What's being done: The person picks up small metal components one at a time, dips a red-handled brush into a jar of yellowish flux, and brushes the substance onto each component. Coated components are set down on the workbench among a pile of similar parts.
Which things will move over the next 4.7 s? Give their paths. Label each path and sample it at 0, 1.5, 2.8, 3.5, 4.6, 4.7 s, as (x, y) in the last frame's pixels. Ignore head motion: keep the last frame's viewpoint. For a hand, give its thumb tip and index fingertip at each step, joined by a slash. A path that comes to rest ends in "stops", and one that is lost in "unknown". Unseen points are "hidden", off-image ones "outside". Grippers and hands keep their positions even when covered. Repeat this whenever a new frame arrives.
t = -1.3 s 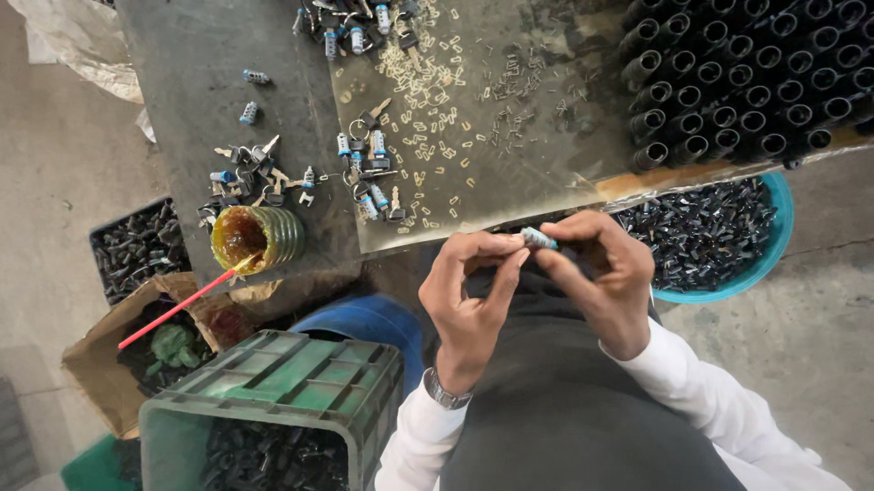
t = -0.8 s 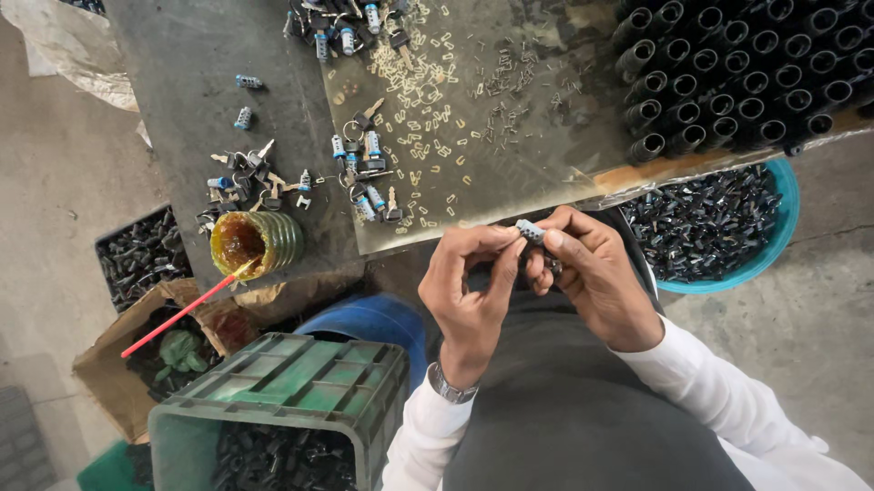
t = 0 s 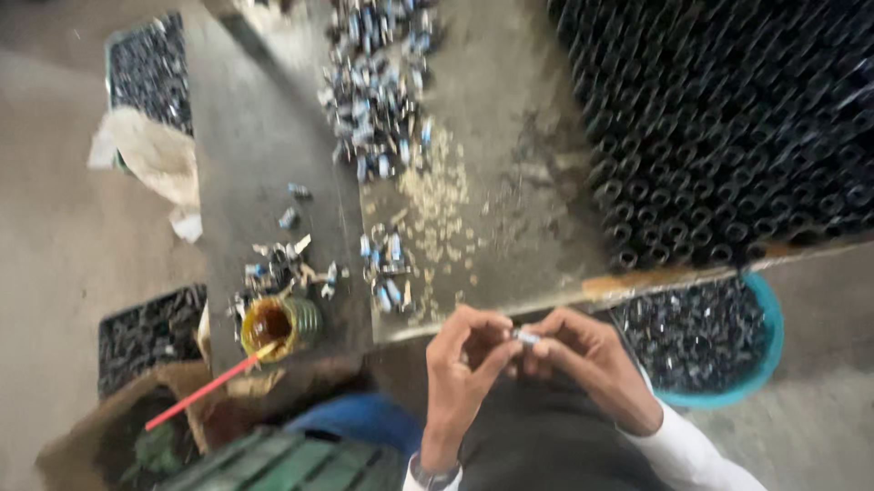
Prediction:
red-handled brush: (209, 387) (223, 383) (399, 353) (207, 372) stops
blue-banded lock cylinder with keys: (527, 338) (502, 336) (501, 346) (569, 337) hidden hidden
blue-banded lock cylinder with keys: (395, 292) (395, 292) (395, 292) (395, 292) (542, 354) (546, 357)
left hand: (514, 340)/(503, 327) (176, 411)/(209, 396) (354, 352)/(378, 351) (193, 381)/(186, 385) (549, 390)/(536, 361) (533, 362)/(521, 339)
right hand: (538, 342)/(529, 341) (513, 345)/(496, 338) (517, 353)/(509, 350) (580, 342)/(569, 336) (555, 336)/(509, 355) (567, 337)/(536, 355)

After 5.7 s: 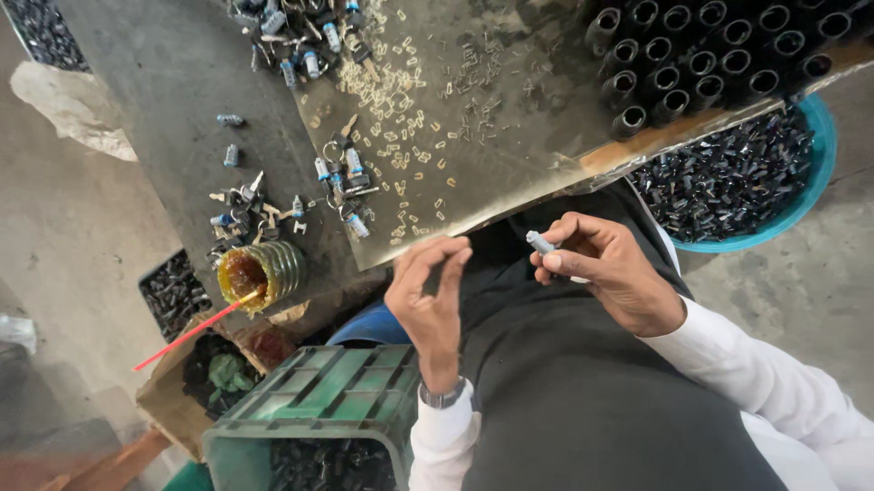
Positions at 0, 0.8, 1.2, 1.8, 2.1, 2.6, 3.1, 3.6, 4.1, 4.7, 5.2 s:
red-handled brush: (197, 330) (197, 330) (197, 330) (197, 330) (197, 330) (197, 330) (179, 333) (287, 332) (360, 304) (368, 306) (256, 336)
blue-banded lock cylinder with keys: (541, 244) (521, 262) (513, 258) (510, 257) (509, 260) (506, 273) (495, 267) (473, 274) (489, 269) (492, 266) (529, 243)
left hand: (467, 248)/(460, 242) (503, 263)/(497, 252) (500, 263)/(494, 253) (499, 266)/(488, 257) (498, 268)/(485, 259) (408, 285)/(432, 283) (161, 334)/(179, 329) (236, 355)/(253, 336) (317, 313)/(333, 301) (331, 319)/(344, 302) (221, 366)/(236, 349)
right hand: (551, 258)/(551, 249) (531, 271)/(535, 257) (540, 266)/(525, 260) (535, 265)/(524, 258) (525, 264)/(526, 264) (526, 262)/(519, 260) (512, 271)/(497, 248) (490, 284)/(491, 260) (500, 282)/(508, 261) (503, 275)/(511, 256) (540, 251)/(548, 230)

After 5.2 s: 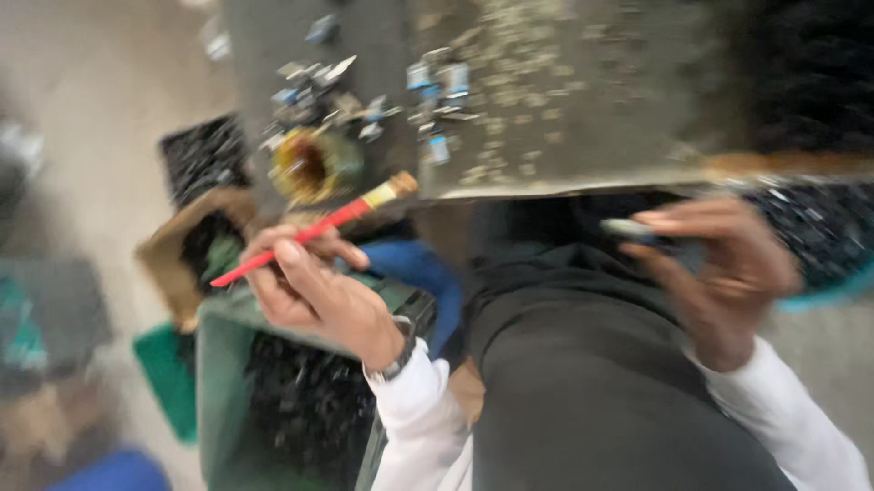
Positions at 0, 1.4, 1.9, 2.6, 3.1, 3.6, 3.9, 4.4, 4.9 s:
red-handled brush: (317, 229) (237, 200) stops
blue-banded lock cylinder with keys: (438, 147) (587, 216) (629, 224) (625, 212) (611, 226) (596, 228) (589, 229) (587, 215) (575, 221)
left hand: (278, 247)/(293, 235) (588, 153)/(592, 121) (596, 177)/(589, 134) (564, 199)/(572, 182) (576, 225)/(576, 213) (586, 224)/(587, 213) (584, 226)/(583, 213) (583, 218)/(578, 211) (566, 221)/(569, 208)
right hand: (635, 243)/(660, 223) (597, 227)/(577, 231) (640, 240)/(618, 222) (636, 232)/(618, 208) (619, 248)/(626, 208) (628, 231)/(585, 248) (620, 226)/(593, 258) (615, 221)/(591, 253) (589, 232)/(567, 222)

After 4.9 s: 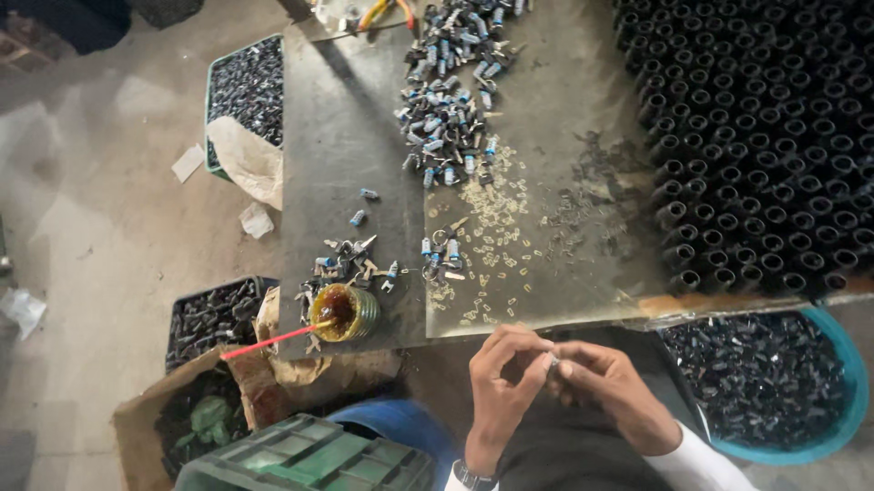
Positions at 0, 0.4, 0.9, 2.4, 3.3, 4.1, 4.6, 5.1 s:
red-handled brush: (277, 340) (277, 340) (283, 327) (457, 368) (282, 358) stops
blue-banded lock cylinder with keys: (554, 361) (534, 362) (526, 366) (554, 365) (626, 379) hidden hidden hidden
blue-banded lock cylinder with keys: (452, 251) (452, 251) (452, 251) (452, 251) (452, 251) (463, 255) (583, 390) (572, 371)
left hand: (544, 357)/(544, 346) (421, 341)/(424, 338) (288, 315)/(288, 314) (437, 368)/(448, 363) (306, 367)/(286, 369) (470, 264)/(455, 262) (568, 309)/(556, 273) (563, 332)/(554, 290)
right hand: (565, 368)/(547, 362) (547, 371)/(544, 372) (536, 376)/(531, 380) (569, 371)/(570, 374) (639, 382)/(629, 385) (727, 366)/(738, 364) (568, 400)/(566, 409) (583, 373)/(559, 384)

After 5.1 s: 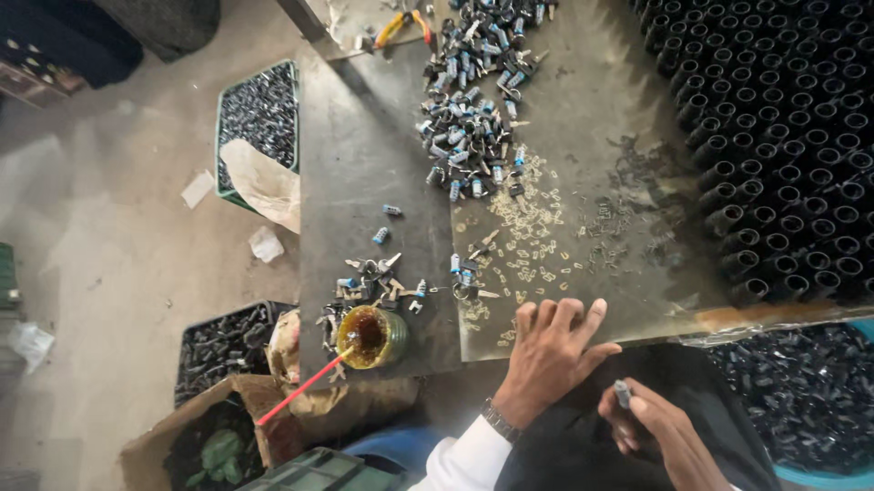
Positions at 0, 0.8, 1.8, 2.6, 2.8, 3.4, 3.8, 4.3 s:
blue-banded lock cylinder with keys: (623, 394) (615, 382) (623, 379) (611, 386) (616, 379) (635, 397) (638, 407) (644, 410)
left hand: (614, 350)/(600, 304) (561, 347)/(560, 337) (577, 373)/(575, 366) (583, 387)/(581, 380) (596, 389)/(592, 383) (619, 403)/(613, 392) (619, 410)/(614, 398) (628, 414)/(624, 405)
right hand: (637, 397)/(608, 409) (628, 392)/(604, 392) (622, 384)/(612, 378) (621, 403)/(611, 386) (625, 398)/(618, 389) (642, 413)/(639, 406) (640, 429)/(650, 406) (646, 427)/(668, 420)

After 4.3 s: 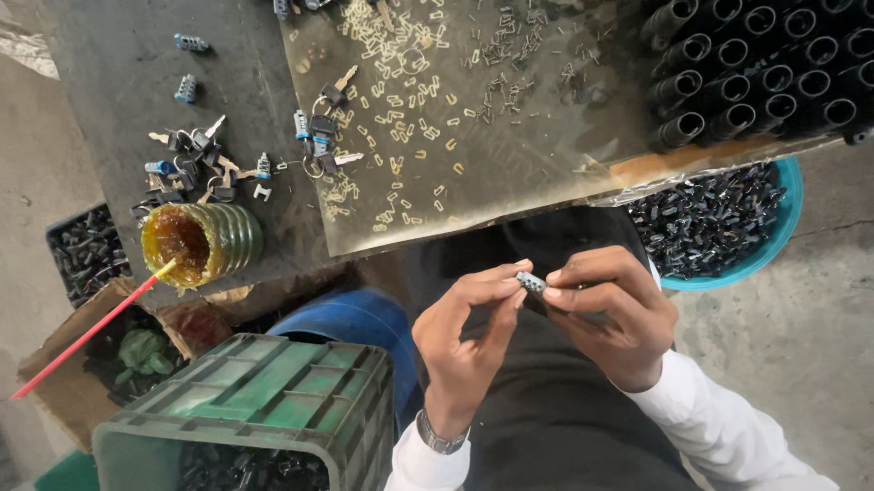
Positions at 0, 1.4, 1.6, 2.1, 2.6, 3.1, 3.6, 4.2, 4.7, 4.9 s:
red-handled brush: (93, 330) (89, 324) (98, 348) (165, 325) (161, 355) (171, 340) (320, 313) (407, 292) (377, 296) (184, 358)
blue-banded lock cylinder with keys: (533, 284) (506, 300) (503, 300) (500, 281) (497, 277) (499, 277) (494, 283) (521, 271) (523, 266) (577, 249)
left hand: (515, 289)/(510, 282) (78, 320)/(88, 311) (75, 368)/(93, 350) (168, 334)/(167, 325) (162, 367)/(162, 355) (150, 361)/(164, 347) (263, 334)/(289, 323) (361, 300)/(377, 295) (329, 307)/(349, 301) (147, 409)/(165, 388)
right hand: (536, 296)/(558, 290) (525, 306)/(528, 285) (518, 302)/(520, 281) (517, 295)/(522, 271) (517, 290)/(521, 266) (516, 289)/(521, 268) (512, 297)/(521, 278) (531, 289)/(549, 272) (538, 280)/(556, 265) (592, 263)/(609, 255)

